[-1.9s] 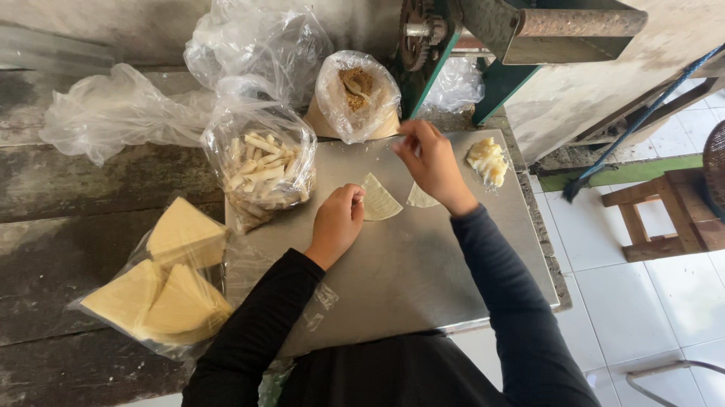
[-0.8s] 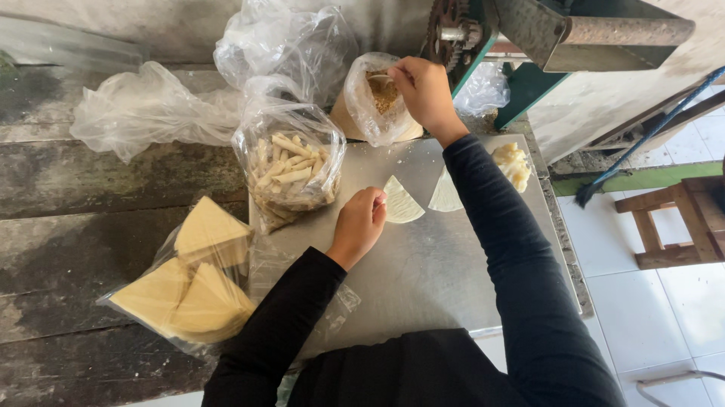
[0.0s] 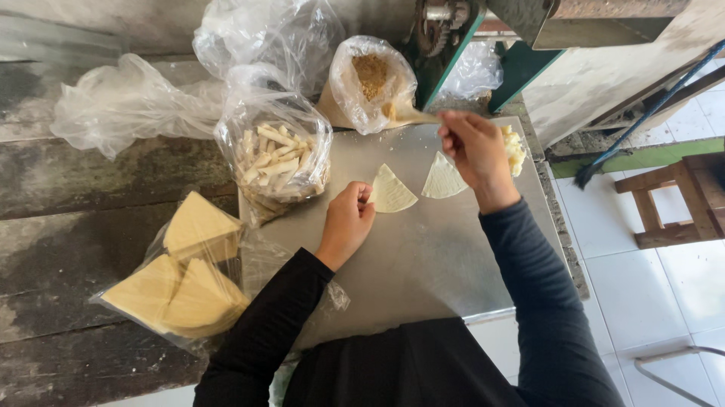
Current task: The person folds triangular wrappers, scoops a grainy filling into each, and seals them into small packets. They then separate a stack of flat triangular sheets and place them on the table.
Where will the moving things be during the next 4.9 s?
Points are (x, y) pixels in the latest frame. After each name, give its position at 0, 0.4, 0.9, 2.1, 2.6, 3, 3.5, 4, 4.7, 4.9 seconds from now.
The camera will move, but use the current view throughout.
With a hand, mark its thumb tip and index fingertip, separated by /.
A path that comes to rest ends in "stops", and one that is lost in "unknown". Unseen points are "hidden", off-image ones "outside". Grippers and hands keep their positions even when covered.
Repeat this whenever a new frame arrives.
small plastic spoon: (410, 114) (405, 191) (399, 203) (374, 82) stops
left hand: (373, 204)/(368, 190) (373, 204)/(366, 188) (373, 204)/(366, 187) (382, 209)/(385, 204) (382, 212)/(386, 205) (384, 214)/(386, 205) (383, 210)/(382, 205) (379, 202)/(378, 205) (385, 206)/(379, 202) (380, 202)/(379, 202)
right hand: (452, 118)/(442, 119) (435, 195)/(431, 190) (430, 236)/(416, 219) (409, 187)/(414, 177) (409, 197)/(414, 194) (393, 213)/(392, 198) (392, 215)/(387, 198) (390, 209)/(390, 201) (393, 200)/(397, 193) (393, 200)/(396, 197)

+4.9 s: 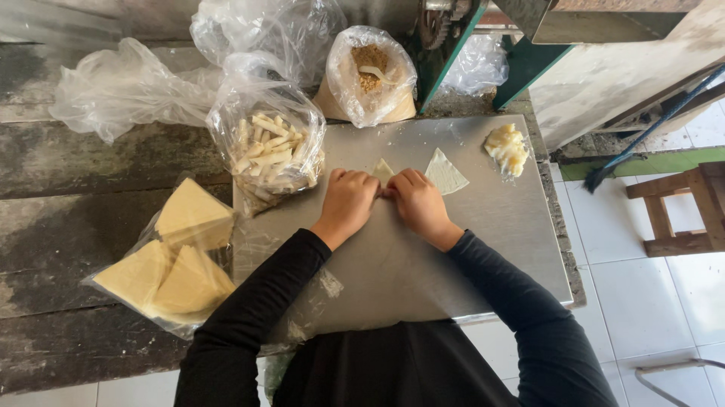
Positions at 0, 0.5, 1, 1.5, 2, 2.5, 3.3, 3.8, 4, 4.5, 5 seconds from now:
small plastic spoon: (373, 71) (373, 71) (373, 71) (373, 71) (373, 71) (373, 71) (372, 70) (373, 55) (384, 61) (396, 68) (399, 183)
triangular wrapper: (383, 177) (379, 179) (381, 178) (383, 183) (380, 163) (390, 158) hidden hidden hidden hidden hidden
triangular wrapper: (445, 174) (445, 174) (445, 174) (445, 174) (445, 174) (437, 158) (394, 184) (397, 184) (395, 185) (386, 189) (388, 188)
left hand: (375, 192)/(374, 193) (379, 191)/(373, 187) (375, 175)/(373, 175) (377, 187)/(372, 184) (366, 147)/(360, 136) (386, 161)/(376, 162) (375, 183)/(360, 171) (384, 195)/(376, 194) (377, 191)/(374, 187) (368, 193)/(361, 186) (368, 196)/(361, 180)
right hand: (388, 190)/(392, 188) (386, 184)/(391, 175) (387, 177)/(390, 173) (391, 182)/(393, 177) (384, 137)/(391, 132) (420, 186)/(422, 181) (382, 83)/(381, 62) (386, 53)/(383, 49) (406, 49)/(397, 50) (436, 67)/(425, 65) (435, 179)/(424, 176)

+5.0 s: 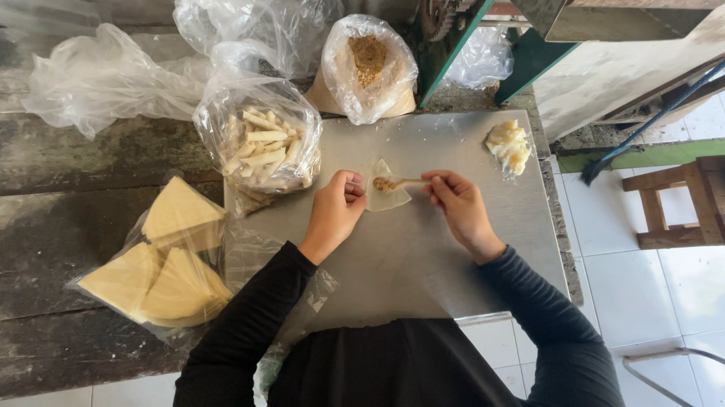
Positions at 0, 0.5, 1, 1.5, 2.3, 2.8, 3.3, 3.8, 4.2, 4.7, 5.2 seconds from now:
small plastic spoon: (398, 183) (401, 193) (429, 123) (366, 56) stops
left hand: (365, 197)/(359, 181) (365, 197)/(358, 181) (362, 190)/(364, 179) (375, 198)/(372, 191) (381, 202)/(376, 196) (373, 202)/(376, 196) (375, 186)/(368, 180) (375, 185)/(365, 186) (377, 187)/(371, 183) (378, 185)/(371, 182) (365, 173)/(363, 156)
right hand: (435, 180)/(423, 176) (438, 215)/(425, 207) (464, 151)/(457, 143) (393, 162)/(398, 140) (392, 201)/(393, 189) (385, 210)/(382, 192) (381, 184)/(388, 177) (385, 182)/(393, 181) (392, 188)/(391, 181) (388, 186)/(389, 179) (386, 173)/(395, 159)

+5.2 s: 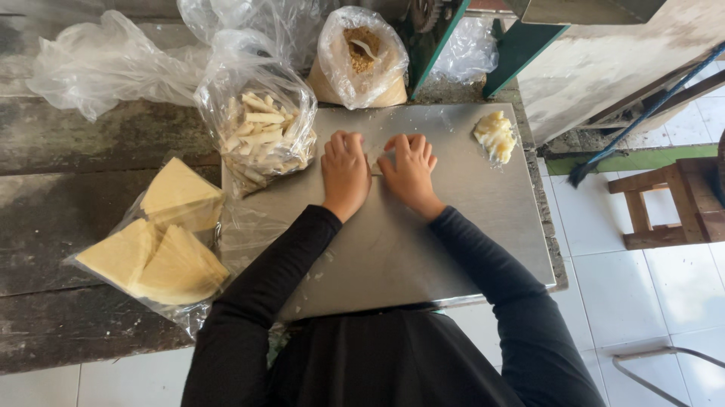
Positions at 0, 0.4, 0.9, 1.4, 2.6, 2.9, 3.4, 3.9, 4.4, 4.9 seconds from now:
clear bag of rolled packets: (258, 122) (258, 122) (258, 122) (260, 115) (237, 112) stops
left hand: (361, 158)/(359, 142) (380, 163)/(368, 157) (283, 90)/(247, 63) (177, 53)/(188, 47) (236, 293)/(232, 292) (176, 303)/(173, 306) (180, 291)/(178, 295) (171, 304)/(168, 305) (168, 309)/(164, 310) (164, 303)/(160, 305)
right hand: (381, 159)/(390, 146) (392, 134)/(396, 131) (365, 142)/(368, 137) (304, 61)/(299, 75) (284, 310)/(253, 308) (236, 304)/(216, 296) (250, 292)/(242, 289) (203, 290)/(179, 275) (194, 277)/(193, 269) (179, 284)/(179, 270)

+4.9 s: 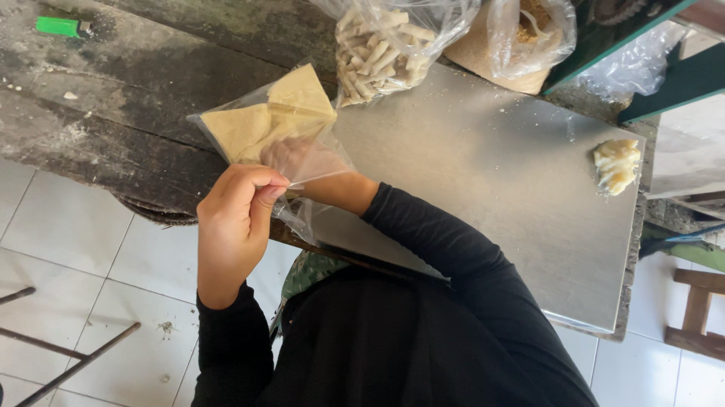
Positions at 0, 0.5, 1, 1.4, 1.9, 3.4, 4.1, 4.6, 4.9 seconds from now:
stack of triangular wrappers: (272, 148) (420, 180) (549, 115) (511, 131) (504, 141) (501, 145) (506, 155) stops
left hand: (280, 179)/(277, 180) (369, 206)/(373, 161) (465, 214)/(476, 192) (479, 90)/(527, 124) (490, 114)/(513, 140) (492, 172)/(509, 149) stops
right hand: (268, 175)/(272, 163) (449, 189)/(444, 164) (575, 122)/(586, 107) (526, 161)/(530, 143) (514, 160)/(516, 151) (511, 165)/(512, 159) (565, 148)/(561, 129) (557, 155)/(553, 133) (535, 151)/(552, 123)

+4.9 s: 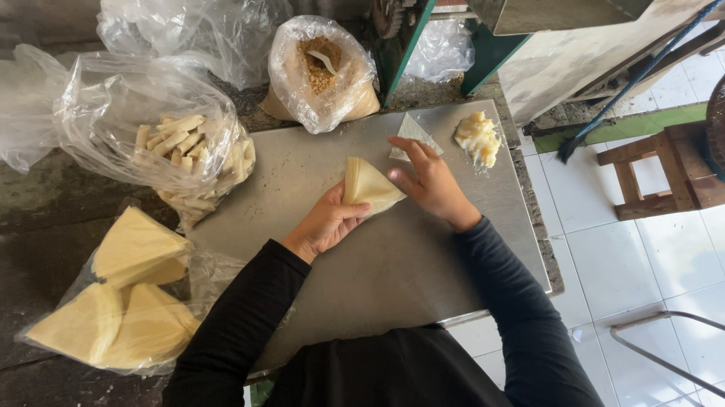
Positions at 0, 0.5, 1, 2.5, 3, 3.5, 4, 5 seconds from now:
thin triangular sheet: hidden (379, 199) (412, 133) (415, 145) (415, 145) (415, 145) (415, 145) hidden
thin triangular sheet: hidden hidden hidden hidden hidden hidden (380, 202) (413, 139)
left hand: (368, 206)/(373, 175) (369, 202)/(376, 179) (369, 199)/(377, 179) (337, 170)/(375, 178) (339, 173)/(372, 178) (347, 180)/(375, 181) (369, 199)/(380, 182) (366, 195)/(377, 180)
right hand: (390, 175)/(389, 145) (385, 191)/(384, 187) (423, 152)/(410, 138) (378, 214)/(375, 189) (376, 213)/(372, 200) (380, 204)/(380, 198) (381, 199)/(378, 190) (419, 163)/(408, 150)

